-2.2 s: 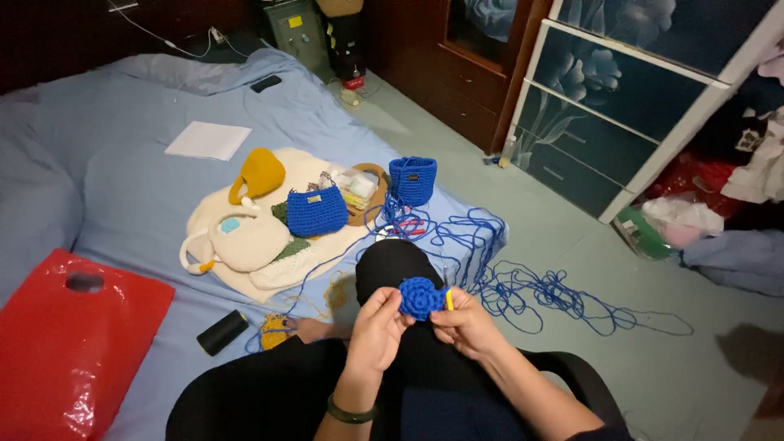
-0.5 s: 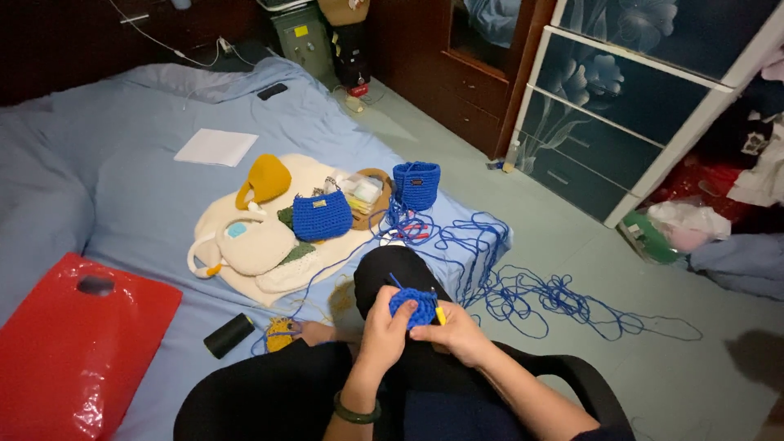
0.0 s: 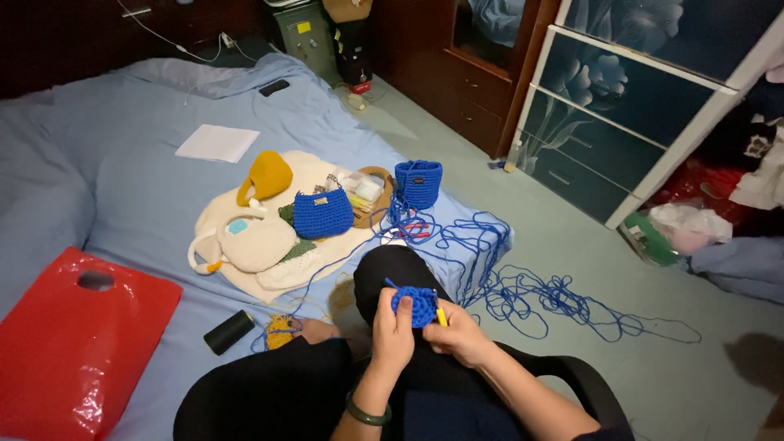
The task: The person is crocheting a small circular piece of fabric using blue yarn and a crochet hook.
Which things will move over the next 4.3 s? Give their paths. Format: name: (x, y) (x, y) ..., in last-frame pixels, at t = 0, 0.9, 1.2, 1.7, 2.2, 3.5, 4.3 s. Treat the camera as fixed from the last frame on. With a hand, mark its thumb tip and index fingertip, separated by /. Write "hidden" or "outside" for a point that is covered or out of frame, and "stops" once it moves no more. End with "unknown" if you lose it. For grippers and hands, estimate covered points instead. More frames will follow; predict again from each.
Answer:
small blue crocheted circle: (416, 306) (401, 312) (404, 317) (412, 329) (409, 334) (416, 298) (418, 303)
yellow-handled crochet hook: (441, 316) (423, 319) (427, 303) (427, 307) (421, 313) (451, 332) (452, 337)
left hand: (405, 297)/(405, 304) (370, 286)/(389, 301) (381, 296)/(387, 308) (402, 299)/(399, 318) (409, 305)/(392, 323) (400, 294)/(402, 307) (402, 295)/(406, 294)
right hand: (420, 332)/(431, 324) (401, 344)/(417, 335) (417, 307)/(422, 310) (430, 306)/(427, 315) (421, 313)/(425, 320) (431, 280)/(442, 299) (429, 287)/(431, 300)

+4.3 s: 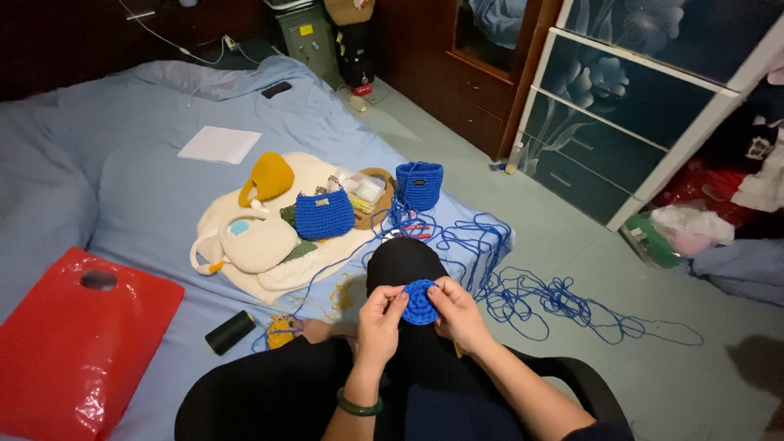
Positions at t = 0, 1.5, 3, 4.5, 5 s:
small blue crocheted circle: (419, 303) (423, 304) (412, 307) (435, 335) (425, 331)
yellow-handled crochet hook: (453, 337) (455, 329) (447, 304) (461, 317) (452, 316)
left hand: (404, 294)/(408, 293) (419, 331)/(421, 286) (405, 327)/(405, 278) (412, 317)/(411, 300) (424, 326)/(420, 296)
right hand: (431, 286)/(432, 300) (431, 324)/(432, 295) (443, 310)/(434, 300) (449, 328)/(448, 302) (451, 323)/(445, 302)

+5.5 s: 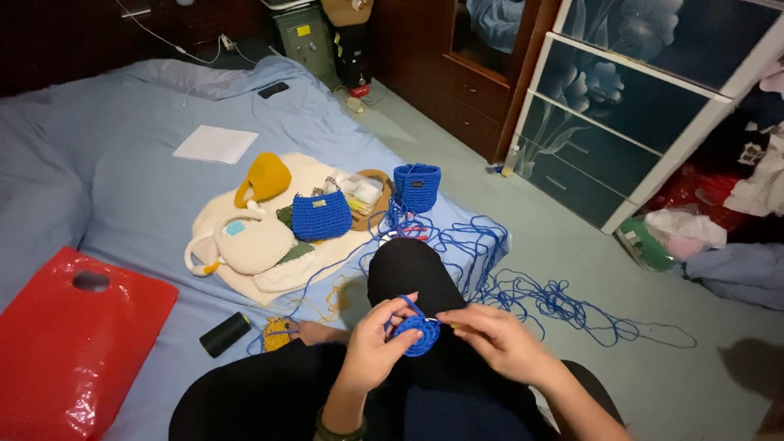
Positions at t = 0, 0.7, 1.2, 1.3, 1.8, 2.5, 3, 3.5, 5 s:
small blue crocheted circle: (416, 336) (408, 332) (407, 325) (408, 325) (413, 321) (417, 343) (417, 343) (414, 356) (441, 341)
yellow-handled crochet hook: (451, 325) (426, 318) (426, 320) (426, 320) (427, 322) (449, 336) (458, 332) (471, 347) hidden
left hand: (418, 332)/(418, 298) (414, 321)/(407, 292) (409, 318)/(386, 294) (409, 318)/(383, 291) (414, 318)/(374, 282) (412, 329)/(400, 289) (438, 344)/(430, 297) (433, 362)/(440, 325) (416, 324)/(426, 337)
right hand: (457, 334)/(438, 318) (455, 337)/(428, 320) (433, 331)/(419, 318) (433, 332)/(419, 322) (431, 327)/(431, 321) (454, 341)/(445, 332) (454, 338)/(453, 341) (466, 351)/(476, 352) (468, 316)/(456, 328)

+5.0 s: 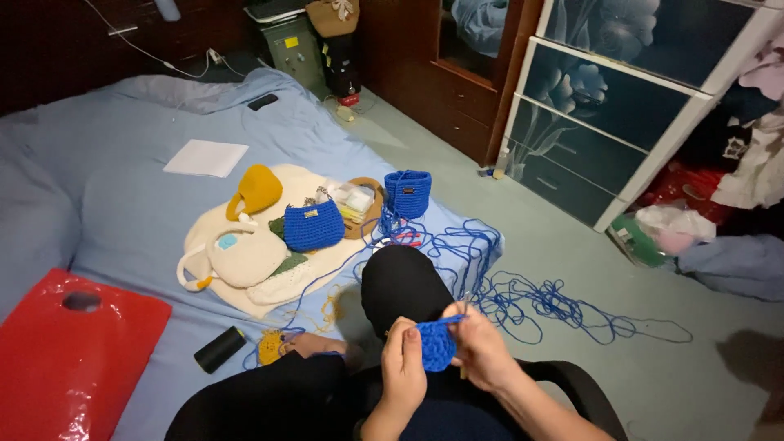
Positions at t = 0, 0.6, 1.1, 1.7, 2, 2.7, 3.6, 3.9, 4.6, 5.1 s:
small blue crocheted circle: (435, 345) (422, 345) (421, 338) (421, 338) (421, 334) (434, 368) (415, 340) (416, 335) (417, 336) (421, 331)
yellow-handled crochet hook: hidden (450, 349) (454, 331) (450, 329) (445, 341) (454, 346) (440, 331) (443, 336) (441, 338) (451, 335)
left hand: (409, 330)/(420, 342) (393, 310)/(401, 338) (396, 312)/(406, 327) (411, 317)/(410, 321) (408, 318)/(408, 326) (369, 308)/(385, 311) (398, 313)/(406, 328) (398, 316)/(404, 323) (397, 314)/(400, 333) (385, 304)/(400, 317)
right hand: (460, 319)/(449, 331) (418, 374)/(439, 358) (427, 341)/(450, 338) (425, 338)/(438, 332) (418, 361)/(433, 353) (433, 366)/(443, 359) (423, 342)/(438, 339) (417, 352)/(427, 340) (411, 365)/(423, 347) (429, 336)/(439, 345)

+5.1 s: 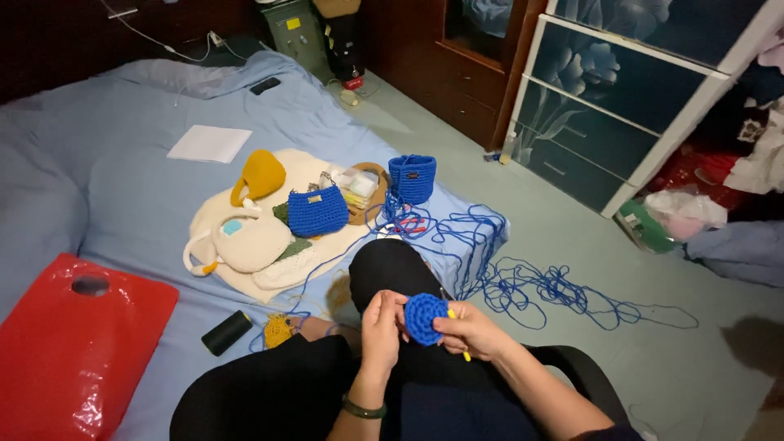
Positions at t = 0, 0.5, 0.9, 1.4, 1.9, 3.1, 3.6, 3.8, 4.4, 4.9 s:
small blue crocheted circle: (425, 318) (428, 314) (426, 324) (426, 324) (428, 328) (423, 300) (419, 309) stops
yellow-handled crochet hook: (454, 322) (456, 313) (452, 316) (454, 318) (456, 320) (455, 305) (451, 315) (449, 313) (448, 306) (447, 301)
left hand: (389, 292)/(404, 304) (418, 302)/(420, 316) (429, 320)/(425, 320) (419, 312)/(424, 319) (409, 307)/(408, 321) (406, 303)/(406, 312) (419, 316)/(417, 307) (414, 316)/(411, 310) (415, 310)/(412, 306) (418, 310)/(417, 304)
right hand: (433, 323)/(443, 332) (445, 313)/(448, 318) (443, 326)/(449, 327) (440, 342)/(439, 325) (446, 345)/(446, 328) (440, 303)/(447, 310) (434, 326)/(438, 316) (435, 320)/(444, 319) (433, 312)/(449, 315) (437, 310)/(455, 310)

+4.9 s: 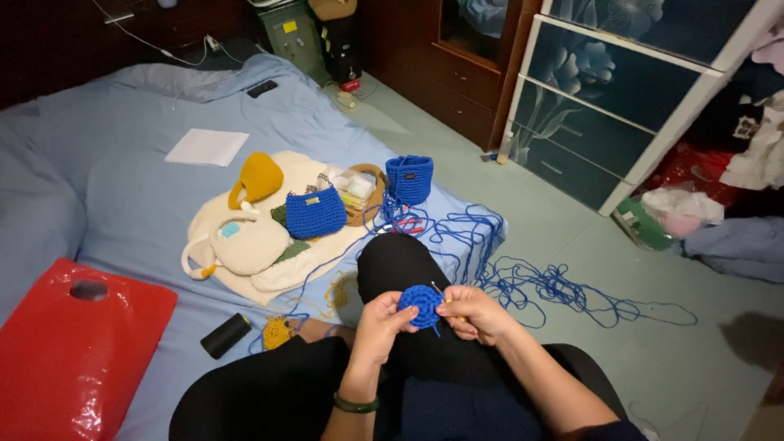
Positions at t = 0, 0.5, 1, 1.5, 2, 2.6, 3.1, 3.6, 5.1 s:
small blue crocheted circle: (420, 306) (418, 314) (425, 338) (424, 339) (431, 315) (430, 302) hidden hidden (440, 332)
yellow-handled crochet hook: (446, 300) (447, 305) (450, 321) (451, 325) (461, 308) (453, 307) (452, 311) (448, 314) (460, 310)
left hand: (418, 309)/(416, 304) (414, 321)/(414, 307) (401, 328)/(407, 334) (393, 326)/(411, 309) (448, 318)/(452, 283) (438, 307)/(441, 280) (435, 317)/(450, 300) (431, 321)/(452, 291) (452, 336)/(449, 329)
right hand: (436, 309)/(454, 309) (441, 315)/(433, 304) (451, 326)/(432, 318) (452, 331)/(432, 322) (462, 312)/(446, 300) (454, 301)/(446, 299) (452, 309)/(444, 297) (451, 314)/(445, 301) (459, 300)/(475, 316)

